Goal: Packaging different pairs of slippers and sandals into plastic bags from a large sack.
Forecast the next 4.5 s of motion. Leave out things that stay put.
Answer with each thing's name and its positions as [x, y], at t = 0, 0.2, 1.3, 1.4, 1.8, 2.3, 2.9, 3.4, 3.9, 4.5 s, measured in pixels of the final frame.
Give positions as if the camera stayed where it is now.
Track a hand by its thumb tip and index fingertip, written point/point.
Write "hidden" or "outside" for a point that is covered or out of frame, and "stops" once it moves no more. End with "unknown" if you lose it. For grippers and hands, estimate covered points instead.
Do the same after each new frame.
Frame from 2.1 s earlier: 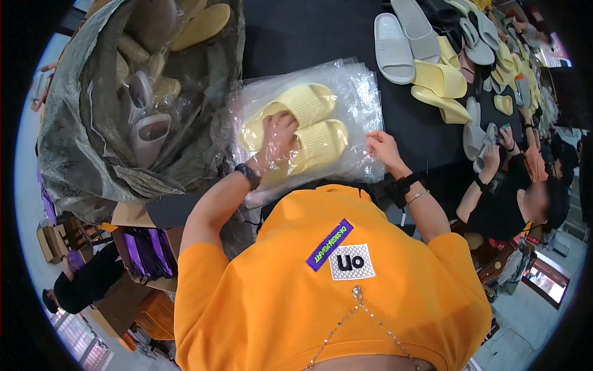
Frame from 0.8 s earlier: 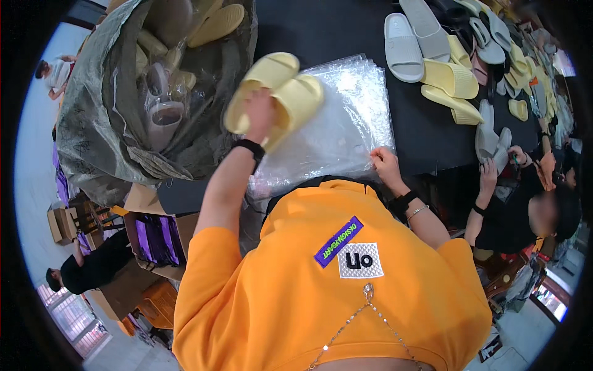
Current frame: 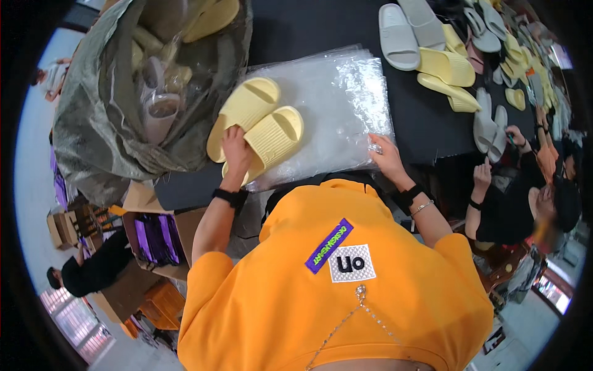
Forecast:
pair of yellow slippers: [257, 130] [269, 120] [303, 76] [282, 73] [312, 78] [380, 88] [468, 32] [453, 34] stops
pair of light grey slippers: [158, 102] [158, 102] [158, 102] [158, 102] [158, 102] [158, 102] [158, 102] [158, 102] [164, 91] [255, 112]
clear plastic bag: [160, 99] [160, 99] [160, 99] [160, 99] [160, 99] [160, 99] [160, 99] [160, 99] [167, 91] [253, 114]
left hand: [246, 141]/[246, 130] [257, 136]/[257, 123] [294, 84]/[297, 77] [272, 79]/[273, 72] [289, 93]/[294, 83] [302, 109]/[303, 93] [295, 131]/[297, 126] [201, 88]/[192, 76] [189, 119]/[182, 104] [228, 96]/[225, 78]
right hand: [372, 153]/[371, 136] [379, 159]/[380, 142] [347, 167]/[352, 137] [347, 167]/[352, 137] [361, 119]/[374, 90] [389, 96]/[390, 85] [470, 54]/[485, 62] [346, 119]/[340, 105] [345, 126]/[341, 121] [344, 91]/[337, 86]

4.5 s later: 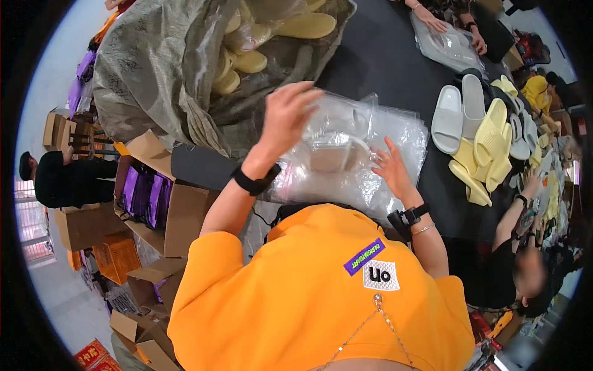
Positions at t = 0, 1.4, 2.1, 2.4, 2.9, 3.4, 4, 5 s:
pair of light grey slippers: [332, 139] [332, 148] [326, 145] [311, 141] [312, 96] [305, 139] [386, 156] [334, 156]
clear plastic bag: [329, 139] [329, 148] [343, 154] [356, 158] [361, 156] [362, 158] [347, 151] [351, 155]
left hand: [308, 109]/[316, 94] [321, 161]/[330, 140] [314, 153]/[322, 143] [299, 148]/[306, 139] [291, 102]/[290, 82] [296, 143]/[298, 135] [372, 158]/[381, 151] [324, 165]/[332, 156]
right hand: [394, 151]/[386, 142] [375, 166]/[376, 169] [402, 178]/[396, 182] [420, 174]/[415, 180] [417, 176]/[411, 182] [406, 176]/[401, 181] [389, 192]/[398, 177] [394, 184]/[398, 169]

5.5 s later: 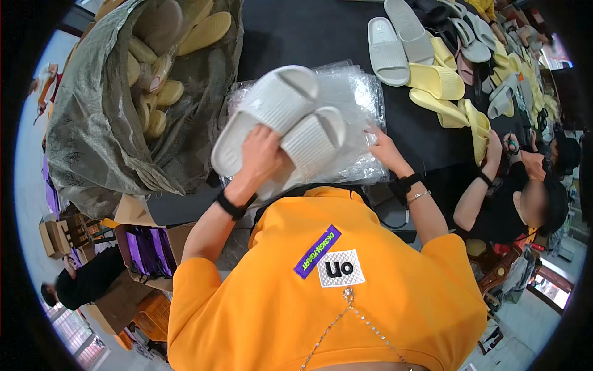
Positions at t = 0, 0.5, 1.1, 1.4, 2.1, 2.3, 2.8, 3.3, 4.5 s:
pair of light grey slippers: [278, 130] [273, 115] [316, 118] [301, 112] [289, 130] stops
pair of yellow slippers: hidden hidden hidden hidden [113, 88] [113, 88] [112, 70] [111, 52] [307, 128]
clear plastic bag: [320, 128] [303, 133] [303, 133] [303, 133] [303, 133] [303, 133] [303, 133] [303, 133] hidden
clear plastic bag: hidden hidden hidden hidden [131, 80] [131, 80] [128, 70] [139, 46] [290, 131]
left hand: [274, 148]/[275, 139] [266, 117]/[265, 108] [307, 124]/[312, 112] [297, 123]/[299, 114] [204, 104]/[201, 93] [125, 100]/[109, 95] [130, 78]/[129, 70] [97, 58]/[120, 35] [209, 132]/[212, 125]
right hand: [372, 150]/[367, 125] [370, 133]/[363, 112] [346, 120]/[344, 101] [348, 176]/[358, 150] [351, 177]/[357, 150] [354, 169]/[355, 149] [355, 164]/[354, 148] [317, 133]/[326, 97] [362, 116]/[361, 106]

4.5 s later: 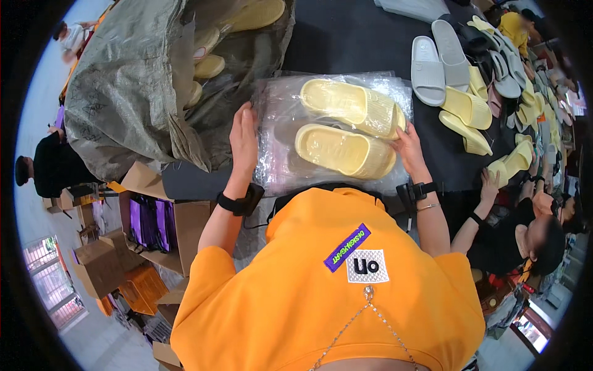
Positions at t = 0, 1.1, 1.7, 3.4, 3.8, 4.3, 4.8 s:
pair of light grey slippers: [301, 153] hidden hidden [506, 79] [505, 90] stops
pair of yellow slippers: [350, 128] [343, 134] [326, 125] [344, 136] [333, 132] [333, 131] [247, 149]
left hand: [249, 112]/[252, 106] [338, 145]/[345, 122] [322, 141]/[324, 124] [321, 140]/[328, 133] [319, 141]/[325, 135] [328, 139]/[336, 130] [240, 159]/[233, 147]
right hand: [398, 128]/[397, 118] [388, 129]/[382, 118] [387, 125]/[378, 121] [518, 96]/[523, 97] [437, 103]/[434, 97] [394, 151]/[396, 144] [397, 150]/[397, 145]

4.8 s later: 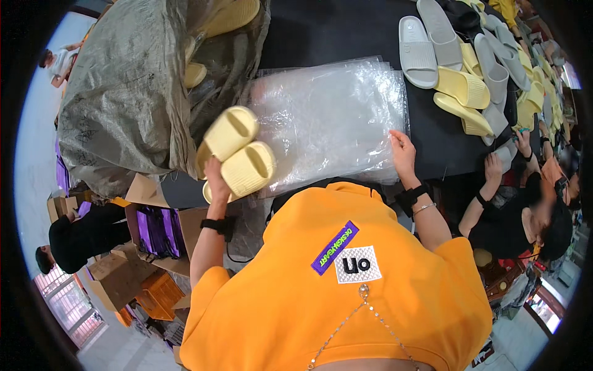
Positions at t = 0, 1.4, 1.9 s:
pair of yellow slippers: [235, 155] [321, 128] [272, 116]
left hand: [233, 163]/[225, 151] [316, 134]/[320, 124] [262, 131]/[265, 119]
right hand: [392, 138]/[391, 133] [380, 150]/[382, 133] [388, 170]/[393, 151]

